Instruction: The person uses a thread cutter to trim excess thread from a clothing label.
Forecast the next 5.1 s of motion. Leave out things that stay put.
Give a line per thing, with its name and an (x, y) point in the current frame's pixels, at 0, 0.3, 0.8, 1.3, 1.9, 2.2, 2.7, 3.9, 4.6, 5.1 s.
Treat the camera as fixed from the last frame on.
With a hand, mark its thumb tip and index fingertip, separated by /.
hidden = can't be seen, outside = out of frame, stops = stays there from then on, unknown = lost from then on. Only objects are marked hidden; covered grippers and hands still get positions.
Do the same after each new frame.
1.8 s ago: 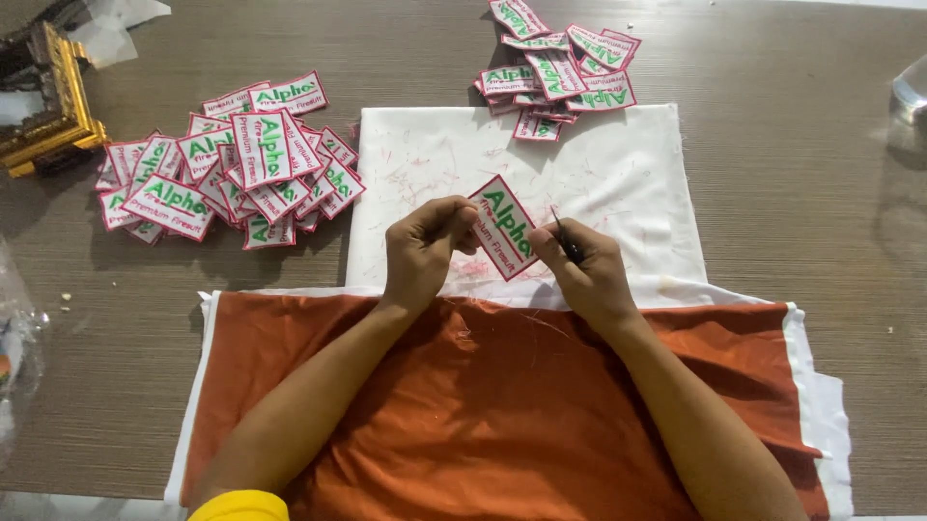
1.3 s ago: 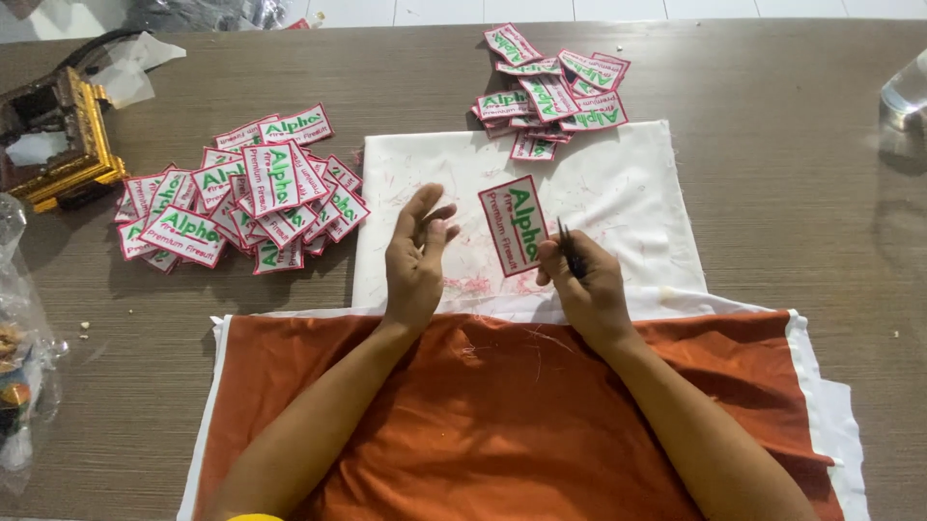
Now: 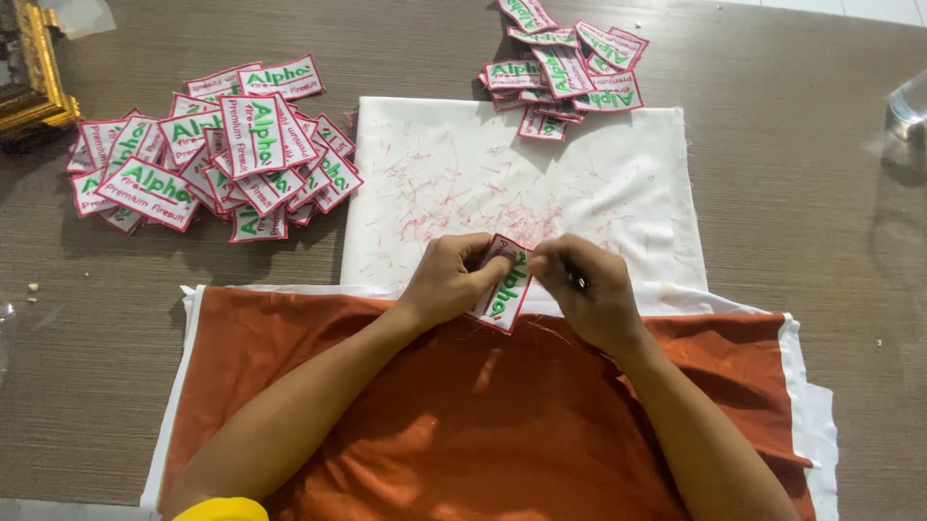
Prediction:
white Alpha label with red border: (503, 284) (500, 277) (498, 277) (498, 282) (512, 259) (501, 254) (506, 255) (570, 211) (546, 241) (530, 252)
black thread cutter: (575, 275) (649, 216) (558, 264) (568, 266) (582, 219) (558, 259) (572, 264) (639, 216) (622, 241) (556, 256)
left hand: (503, 261)/(497, 271) (501, 251)/(503, 263) (499, 243)/(504, 248) (505, 249)/(510, 256) (501, 260)/(507, 258) (490, 257)/(501, 263) (496, 256)/(504, 264) (483, 220)/(493, 228) (509, 237)/(512, 216) (506, 235)/(507, 228)
right hand: (531, 255)/(531, 257) (629, 204)/(606, 206) (534, 255)/(553, 255) (537, 249)/(553, 250) (589, 220)/(579, 233) (525, 260)/(552, 252) (539, 246)/(557, 252) (621, 202)/(605, 225) (575, 216)/(610, 187) (543, 263)/(570, 237)

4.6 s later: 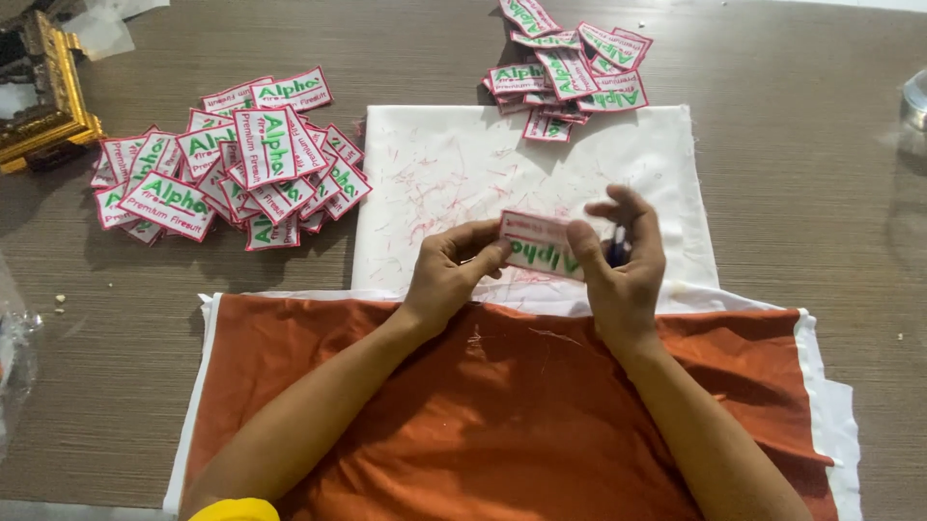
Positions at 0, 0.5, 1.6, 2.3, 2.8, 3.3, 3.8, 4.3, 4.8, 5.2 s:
white Alpha label with red border: (543, 246) (528, 257) (519, 267) (521, 244) (529, 251) (529, 261) (525, 262) (526, 264) stops
black thread cutter: (618, 245) (552, 261) (561, 258) (535, 258) (569, 257) (570, 251) (556, 255) (556, 257) (553, 262) (583, 258)
left hand: (507, 243)/(509, 222) (504, 241)/(505, 234) (486, 234)/(491, 219) (484, 238)/(494, 231) (488, 244)/(499, 246) (502, 245)/(489, 209) (502, 248)/(486, 203) (504, 249)/(489, 203) (502, 248)/(488, 205) (503, 245)/(504, 228)
right hand: (570, 221)/(605, 192) (539, 268)/(565, 242) (538, 246)/(536, 258) (517, 259)/(545, 248) (527, 247)/(549, 241) (552, 249)/(572, 236) (533, 250)/(565, 240) (533, 251)/(560, 243) (529, 258)/(550, 252) (539, 254)/(554, 238)

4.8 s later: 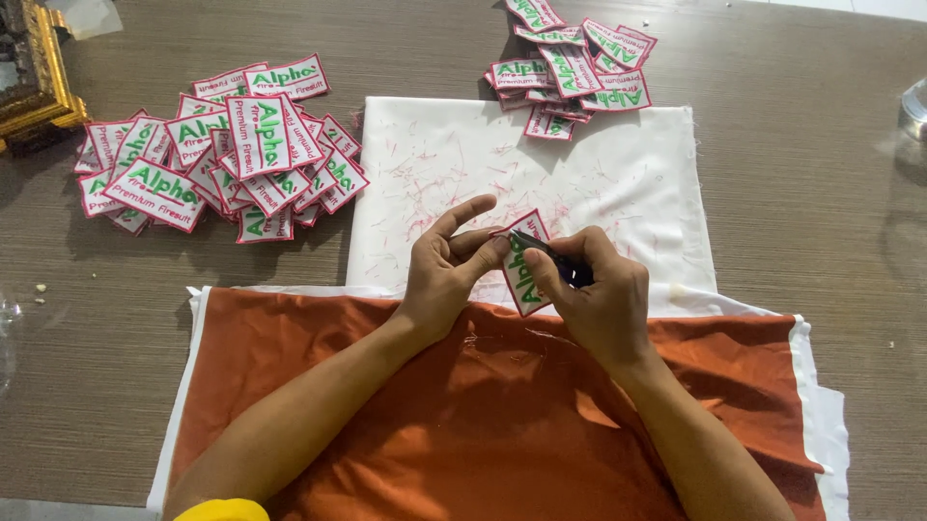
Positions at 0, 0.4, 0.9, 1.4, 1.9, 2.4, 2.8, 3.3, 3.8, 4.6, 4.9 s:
white Alpha label with red border: (527, 263) (534, 265) (544, 243) (528, 247) (530, 292) (547, 307) (538, 265) (524, 249) (528, 265) stops
black thread cutter: (558, 258) (588, 255) (547, 298) (555, 260) (554, 270) (579, 263) (579, 251) (562, 242) (563, 255) (561, 251) (553, 242)
left hand: (506, 242)/(493, 199) (507, 239)/(508, 223) (508, 240)/(517, 222) (502, 246)/(514, 227) (501, 259)/(517, 246) (513, 274)/(530, 261) (503, 234)/(514, 218) (505, 238)/(508, 220) (509, 242)/(516, 226) (506, 246)/(507, 209) (503, 245)/(504, 206)
right hand: (534, 254)/(555, 248) (544, 250)/(559, 233) (546, 264)/(547, 266) (534, 255)/(561, 249) (538, 265)/(559, 263) (538, 247)/(551, 246) (547, 249)/(543, 255) (548, 243)/(566, 231) (538, 245)/(554, 247) (535, 249)/(567, 242) (543, 247)/(564, 232)

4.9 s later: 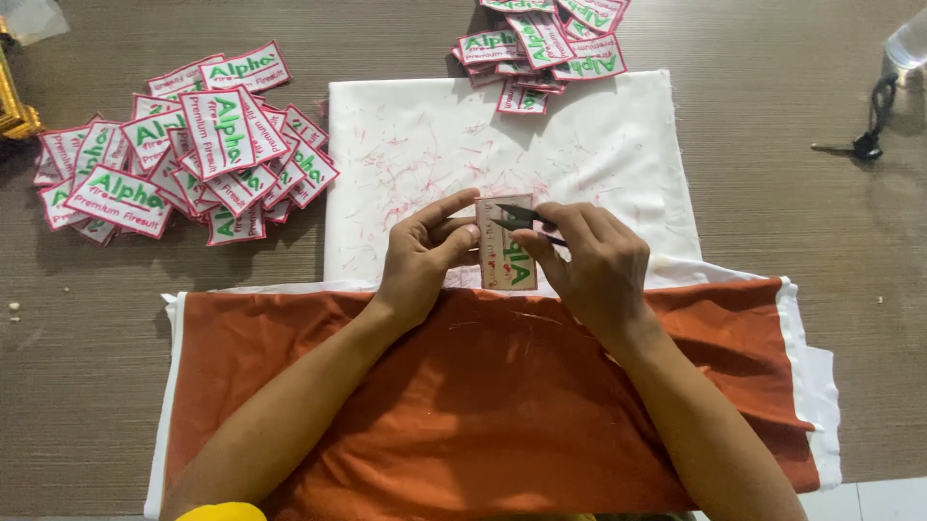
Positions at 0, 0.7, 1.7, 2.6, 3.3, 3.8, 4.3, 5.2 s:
white Alpha label with red border: (507, 243) (510, 246) (515, 265) (551, 211) (494, 210) (514, 212) (513, 225) (505, 215)
black thread cutter: (529, 223) (548, 237) (546, 231) (625, 182) (578, 244) (581, 218) (579, 215) (530, 227)
left hand: (478, 230)/(477, 188) (480, 231)/(475, 186) (496, 246)/(499, 214) (514, 290)/(524, 282) (479, 229)/(485, 225) (430, 185)/(441, 191) (482, 224)/(488, 214) (489, 231)/(496, 217)
right hand: (519, 229)/(539, 211) (514, 236)/(546, 223) (521, 231)/(551, 221) (586, 175)/(587, 188) (525, 244)/(520, 240) (534, 218)/(534, 231) (541, 209)/(540, 224) (508, 227)/(532, 210)

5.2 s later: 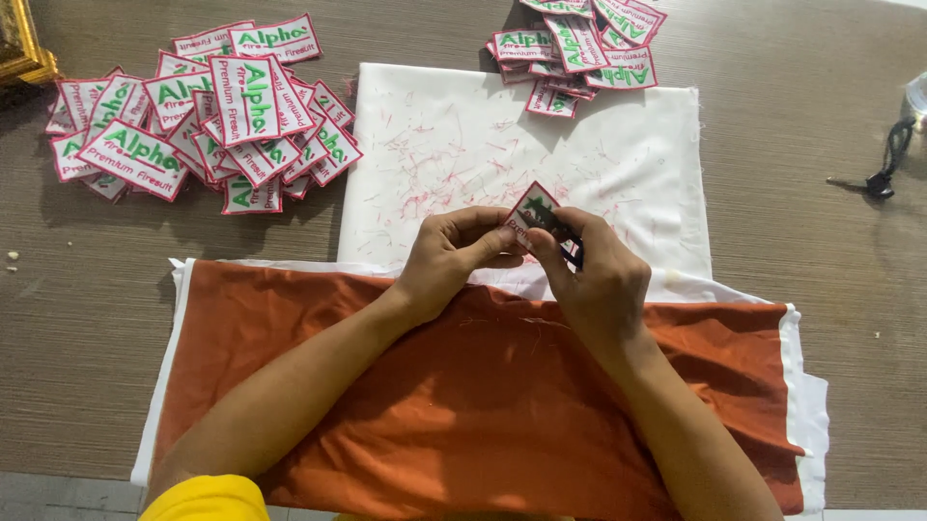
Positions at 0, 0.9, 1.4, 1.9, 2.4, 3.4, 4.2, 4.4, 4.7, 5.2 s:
white Alpha label with red border: (533, 217) (543, 258) (532, 277) (533, 274) (539, 273) (539, 270) (533, 261) (533, 252) (533, 242) (544, 229)
black thread cutter: (558, 232) (589, 256) (563, 245) (571, 246) (579, 248) (580, 243) (588, 236) (588, 242) (577, 253) (598, 232)
left hand: (516, 231)/(523, 218) (517, 239)/(523, 227) (515, 244)/(525, 234) (513, 239)/(524, 228) (515, 242)/(525, 233) (515, 236)/(522, 230) (510, 229)/(517, 225) (505, 221)/(515, 219) (499, 217)/(509, 212) (507, 206)/(508, 202)
right hand: (536, 230)/(562, 215) (550, 234)/(562, 232) (541, 246)/(564, 233) (548, 245)/(572, 231) (552, 239)/(577, 233) (560, 238)/(583, 232) (560, 231)/(587, 225) (554, 233)/(586, 221) (537, 257)/(553, 231) (560, 225)/(567, 222)

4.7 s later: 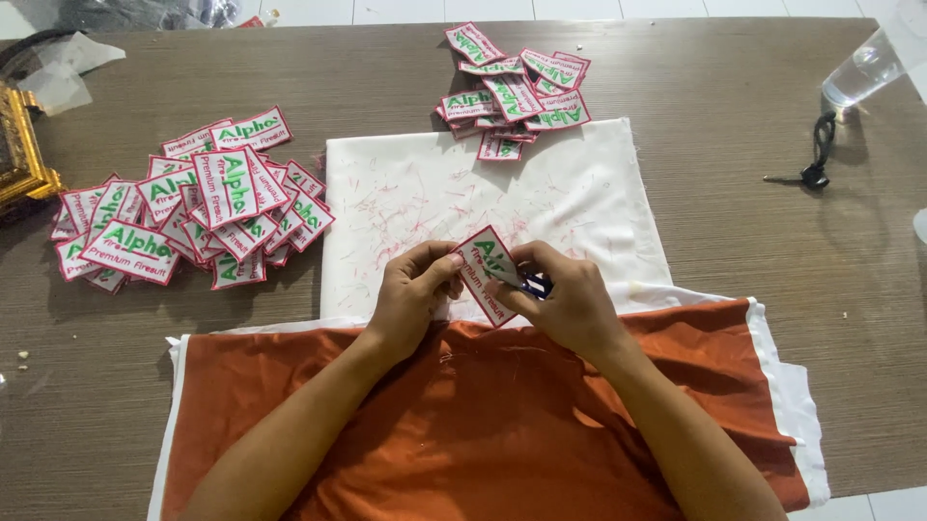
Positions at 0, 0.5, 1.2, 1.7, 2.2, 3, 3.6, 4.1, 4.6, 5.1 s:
white Alpha label with red border: (491, 275) (498, 262) (505, 242) (491, 256) (497, 280) (469, 262) (468, 265) (471, 269) (470, 258) (475, 261)
black thread cutter: (530, 279) (547, 258) (577, 231) (581, 234) (552, 266) (515, 259) (510, 267) (513, 270) (522, 272) (562, 228)
left hand: (457, 257)/(467, 251) (460, 247)/(463, 243) (466, 253)/(464, 246) (475, 267)/(469, 250) (500, 284)/(502, 266) (470, 265)/(466, 244) (478, 271)/(477, 255) (482, 266)/(481, 256) (474, 259)/(476, 246) (484, 263)/(485, 254)
right hand: (495, 288)/(506, 263) (512, 257)/(517, 253) (528, 240)/(551, 235) (537, 239)/(551, 233) (500, 274)/(519, 237) (502, 265)/(527, 251) (496, 268)/(518, 258) (494, 274)/(522, 264) (499, 269)/(519, 266) (541, 226)/(526, 243)

